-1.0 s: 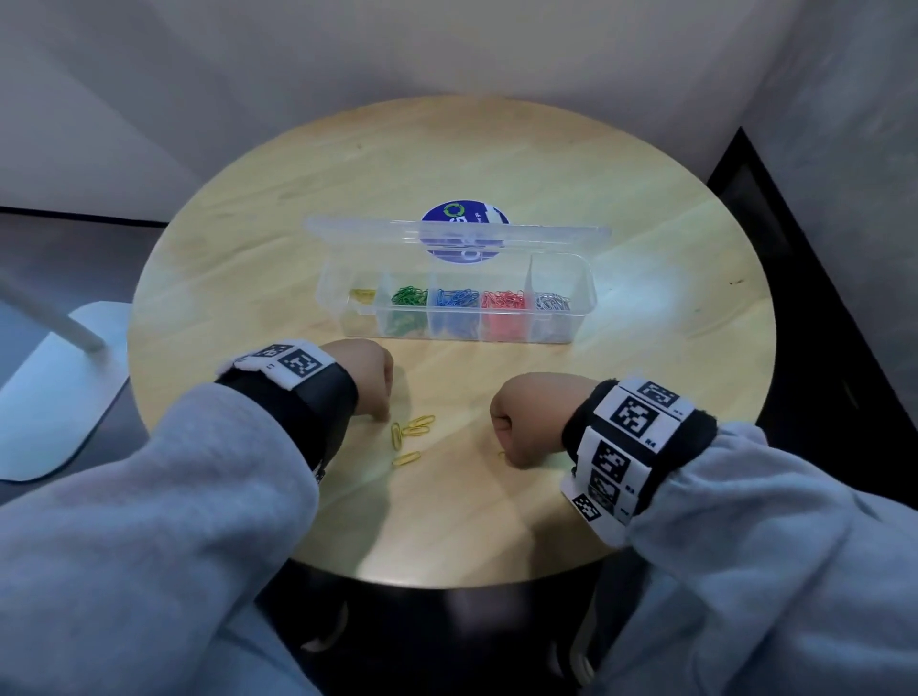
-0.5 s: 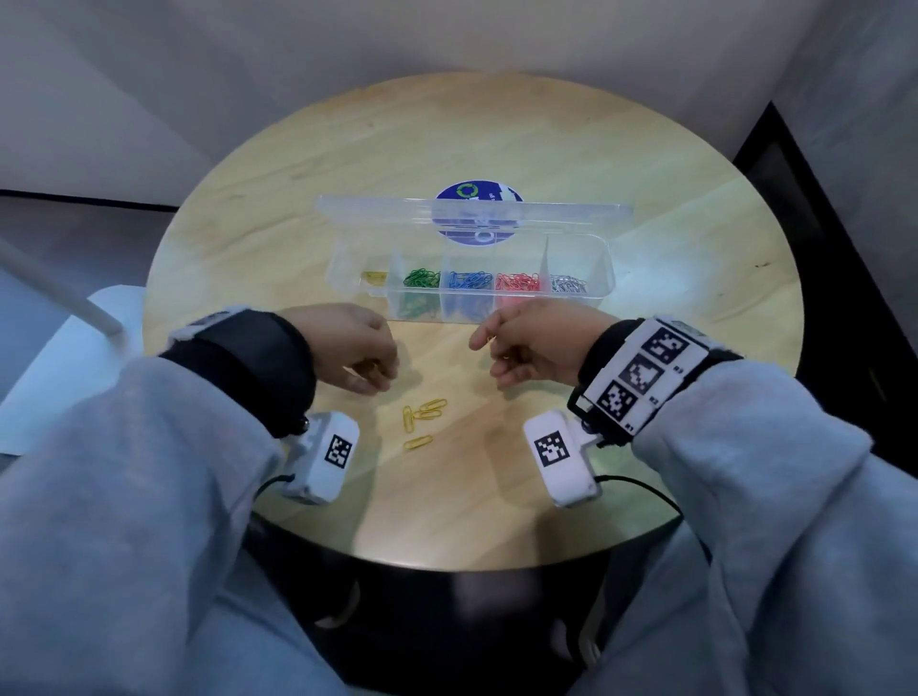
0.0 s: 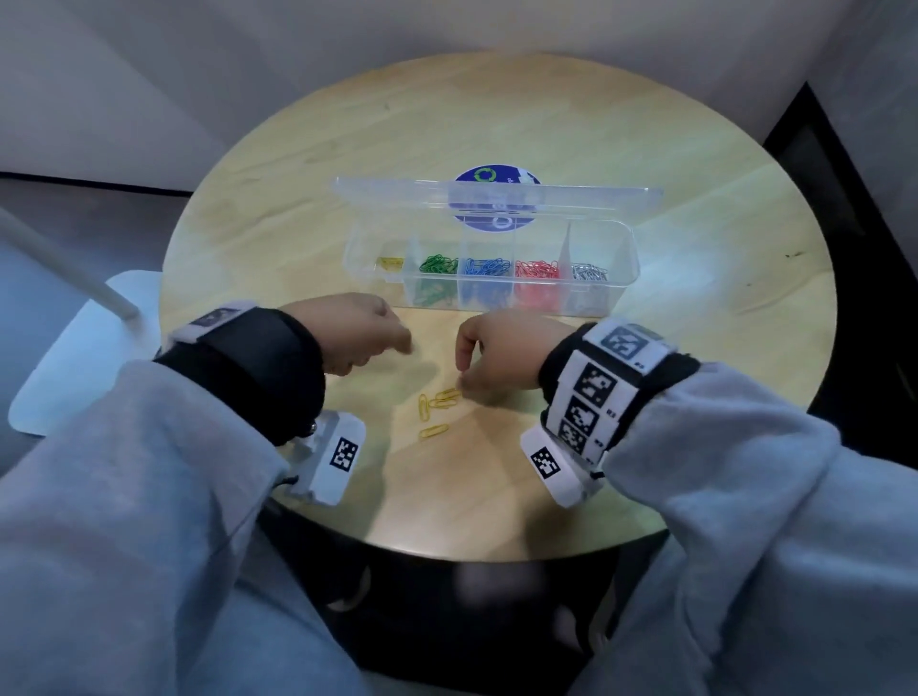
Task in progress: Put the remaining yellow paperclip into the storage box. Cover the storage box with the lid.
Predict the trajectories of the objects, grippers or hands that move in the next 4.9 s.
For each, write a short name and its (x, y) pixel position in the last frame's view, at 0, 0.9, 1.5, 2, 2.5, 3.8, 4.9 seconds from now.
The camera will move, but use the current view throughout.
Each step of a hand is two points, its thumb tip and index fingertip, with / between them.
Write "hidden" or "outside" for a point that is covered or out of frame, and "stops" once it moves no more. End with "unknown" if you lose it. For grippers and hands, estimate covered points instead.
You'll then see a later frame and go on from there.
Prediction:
bunch of yellow paperclips: (430, 420) (430, 414) (379, 374) (363, 335) (329, 249) (379, 258) hidden
bunch of yellow paperclips: (448, 393) (460, 397) (482, 360) hidden hidden hidden hidden
clear plastic storage box lid: (498, 194) (498, 194) (498, 194) (498, 194) (498, 194) (474, 190) (488, 242)
left hand: (418, 347)/(397, 347) (434, 419)/(419, 411) (398, 378)/(386, 353) (369, 324)/(384, 316) (317, 241)/(348, 226) (377, 209)/(391, 143) (395, 275)/(391, 244)
right hand: (462, 378)/(462, 372) (476, 383)/(477, 389) (461, 354)/(462, 347) (455, 419)/(450, 407) (469, 327)/(465, 318) (546, 195)/(537, 135) (576, 281)/(555, 236)

